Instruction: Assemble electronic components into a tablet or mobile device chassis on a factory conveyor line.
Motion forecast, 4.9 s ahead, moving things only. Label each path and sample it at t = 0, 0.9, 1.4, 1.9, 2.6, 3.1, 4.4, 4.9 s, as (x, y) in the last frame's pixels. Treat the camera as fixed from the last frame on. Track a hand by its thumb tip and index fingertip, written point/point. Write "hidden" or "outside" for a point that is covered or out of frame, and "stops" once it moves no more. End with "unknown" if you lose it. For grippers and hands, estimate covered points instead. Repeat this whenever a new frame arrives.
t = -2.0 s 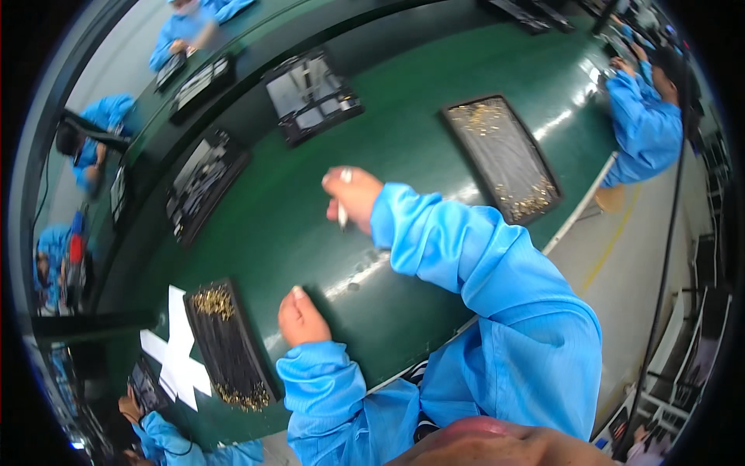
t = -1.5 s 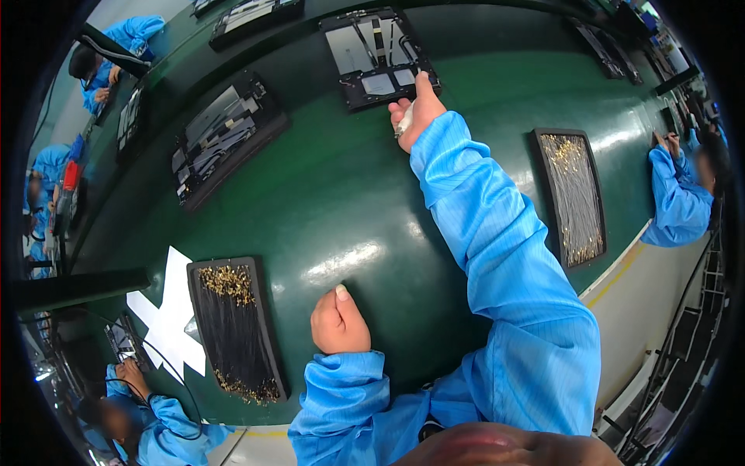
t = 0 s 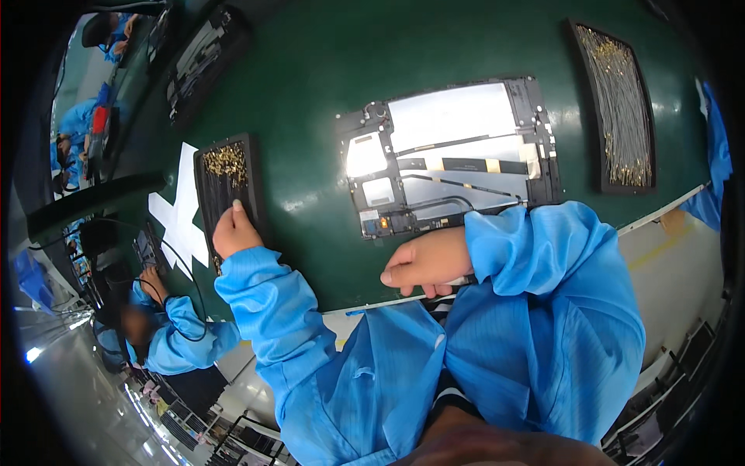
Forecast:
white wrapped pressing tool: (461, 281) hidden hidden (445, 181) (443, 170) (442, 164) hidden hidden
thin black cable with gold ends: hidden (362, 212) (340, 244) (338, 241) (337, 251) (329, 212) hidden hidden
left hand: (236, 203)/(235, 207) (338, 229)/(335, 216) (411, 216)/(409, 206) (407, 210)/(405, 199) (401, 222)/(394, 210) (354, 229)/(359, 220) (399, 222)/(402, 213) (378, 214)/(394, 211)
right hand: (387, 281)/(396, 285) (410, 192)/(410, 202) (448, 182)/(441, 191) (464, 158)/(450, 129) (415, 174)/(416, 163) (455, 114)/(434, 108) (386, 178)/(383, 155) (635, 129)/(630, 127)

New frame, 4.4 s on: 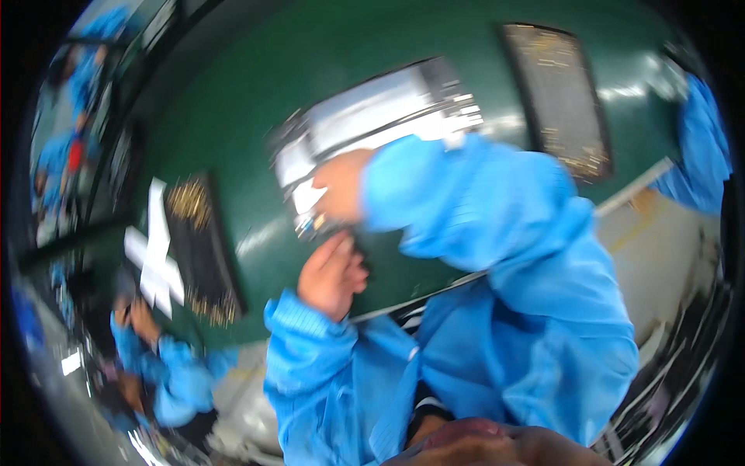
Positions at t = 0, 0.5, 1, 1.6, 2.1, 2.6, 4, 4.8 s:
white wrapped pressing tool: hidden hidden hidden hidden (492, 180) (468, 174) (457, 175) (508, 173)
thin gray cable with gold ends: hidden hidden (583, 158) (510, 224) (416, 206) (325, 223) (324, 222) (342, 212)
left hand: (346, 243)/(349, 234) (323, 238)/(340, 233) (326, 238)/(339, 232) (378, 267)/(371, 242) (392, 217)/(392, 208) (408, 200)/(408, 189) (406, 202)/(405, 191) (263, 203)/(252, 200)
right hand: (325, 204)/(324, 182) (579, 115)/(575, 115) (580, 169)/(586, 165) (508, 232)/(505, 225) (497, 135)/(486, 119) (487, 160)/(484, 130) (475, 164)/(472, 139) (502, 122)/(489, 121)

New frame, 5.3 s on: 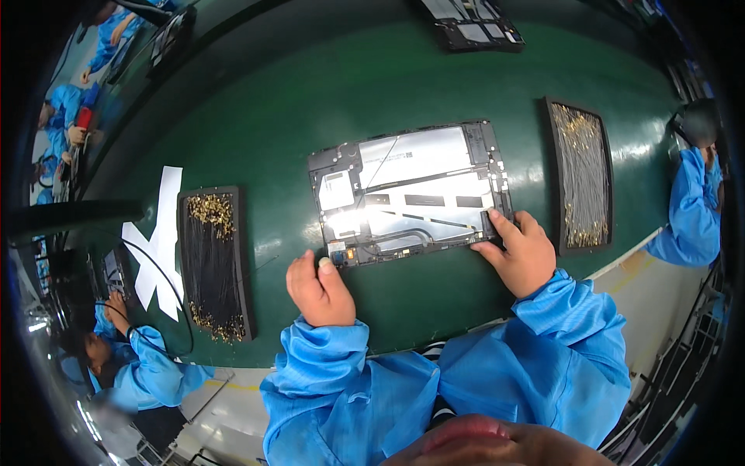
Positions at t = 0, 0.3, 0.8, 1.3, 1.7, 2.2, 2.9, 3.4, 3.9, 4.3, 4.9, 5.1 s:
open tablet chassis: (410, 193) (313, 65) (226, 119) stops
open tablet chassis: (471, 22) (471, 22) (457, 15) (434, 13) (409, 163) (423, 238) (417, 193) stops
white wrapped pressing tool: (506, 168) (486, 132) (455, 87) (451, 69) hidden hidden (421, 316) (440, 293) (462, 266) (448, 240) (422, 249) (422, 248)
thin black cable with gold ends: hidden hidden hidden hidden hidden hidden (312, 268) (372, 317) (324, 296) stops
left hand: (328, 263)/(312, 252) (343, 255)/(328, 243) (352, 247)/(342, 240) (354, 246)/(338, 236) (354, 222)/(355, 211) (307, 211)/(303, 211) (302, 281)/(298, 269) (364, 321)/(375, 307) (386, 267)/(384, 261) (390, 264)/(389, 257) stops
right hand: (482, 244)/(495, 209) (375, 101)/(395, 71) (453, 44)/(454, 52) (444, 32)/(441, 47) (415, 260)/(406, 273) (371, 367)/(366, 357) (356, 306)/(355, 300) (405, 311)/(400, 314) (441, 221)/(428, 217) (461, 201)/(441, 183) (429, 234)/(429, 210) (428, 235)/(430, 212)

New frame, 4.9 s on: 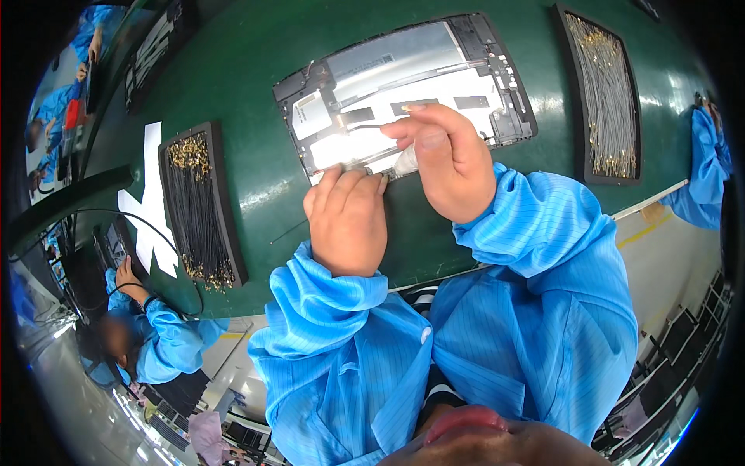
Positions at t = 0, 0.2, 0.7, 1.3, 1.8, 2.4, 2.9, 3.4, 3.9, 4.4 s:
white wrapped pressing tool: (406, 161) (406, 159) (405, 160) (405, 162) (403, 164) (401, 124) (405, 127) (417, 175) hidden hidden
thin black cable with gold ends: (297, 227) (296, 226) (296, 228) (298, 228) (297, 225) (323, 218) (330, 197) (345, 140) (358, 103) (372, 69)
left hand: (377, 188)/(375, 177) (377, 189)/(375, 177) (374, 188)/(373, 177) (376, 188)/(374, 177) (379, 189)/(375, 175) (356, 217)/(357, 214) (318, 210)/(317, 200) (368, 208)/(371, 196) (337, 202)/(347, 199) (370, 194)/(373, 192)
right hand: (413, 141)/(412, 113) (413, 142)/(414, 115) (411, 144)/(411, 117) (421, 143)/(412, 115) (410, 142)/(407, 129) (402, 67)/(388, 77) (412, 66)/(398, 71) (353, 122)/(353, 113) (515, 31)/(510, 27) (618, 161)/(620, 161)

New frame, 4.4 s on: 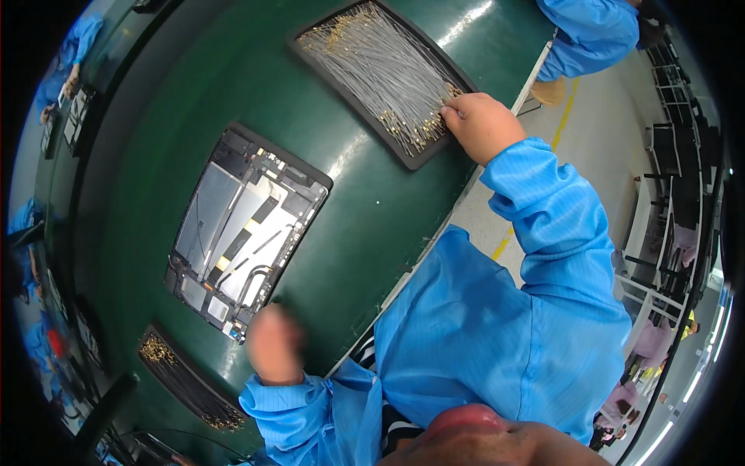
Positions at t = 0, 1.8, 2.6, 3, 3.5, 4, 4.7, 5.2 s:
open tablet chassis: (248, 231) (248, 231) (248, 231) (248, 231) (241, 240) (110, 275) (87, 290) (87, 290)
open tablet chassis: (154, 54) (154, 54) (154, 54) (154, 54) (154, 54) (154, 54) (154, 54) (166, 75)
white wrapped pressing tool: hidden (290, 225) (313, 205) (324, 196) (309, 201) (297, 206) (227, 195) (230, 74)
thin gray cable with gold ends: (438, 108) (241, 346) (243, 340) hidden hidden hidden hidden hidden
left hand: (269, 313)/(276, 305) (287, 255)/(282, 250) (291, 265)/(287, 252) (183, 277)/(172, 279) (188, 271)/(203, 270) (126, 301)/(133, 289) (176, 243)/(176, 241) (178, 238)/(187, 241)
right hand: (445, 111)/(452, 104) (284, 191)/(273, 175) (264, 271)/(261, 256) (300, 151)/(296, 157) (320, 182)/(324, 163) (257, 156)/(262, 147) (196, 151)/(208, 142) (220, 38)/(220, 54)

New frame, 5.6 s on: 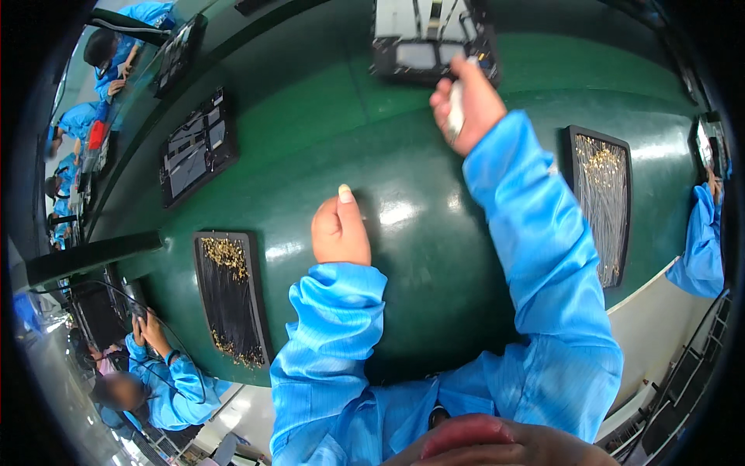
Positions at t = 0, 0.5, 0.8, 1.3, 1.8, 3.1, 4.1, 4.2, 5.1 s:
open tablet chassis: (433, 36) (414, 271) (418, 302) (417, 259) stops
white wrapped pressing tool: (455, 111) (448, 380) (448, 373) (432, 353) hidden (427, 335) (438, 318) (430, 312) (411, 314)
thin black cable with gold ends: hidden hidden hidden hidden hidden (216, 249) (318, 333) stops
left hand: (348, 192)/(354, 200) (310, 282)/(299, 242) (329, 258)/(309, 233) (241, 265)/(240, 265) (241, 268)/(237, 268) (214, 265)/(206, 259) (381, 309)/(382, 305) stops
right hand: (459, 64)/(451, 76) (384, 374)/(380, 366) (393, 381)/(392, 372) (389, 333)/(386, 328) (387, 320)/(389, 317) (384, 304)/(381, 289) (425, 287)/(419, 255) (428, 282)/(422, 248) (423, 300)/(421, 279)

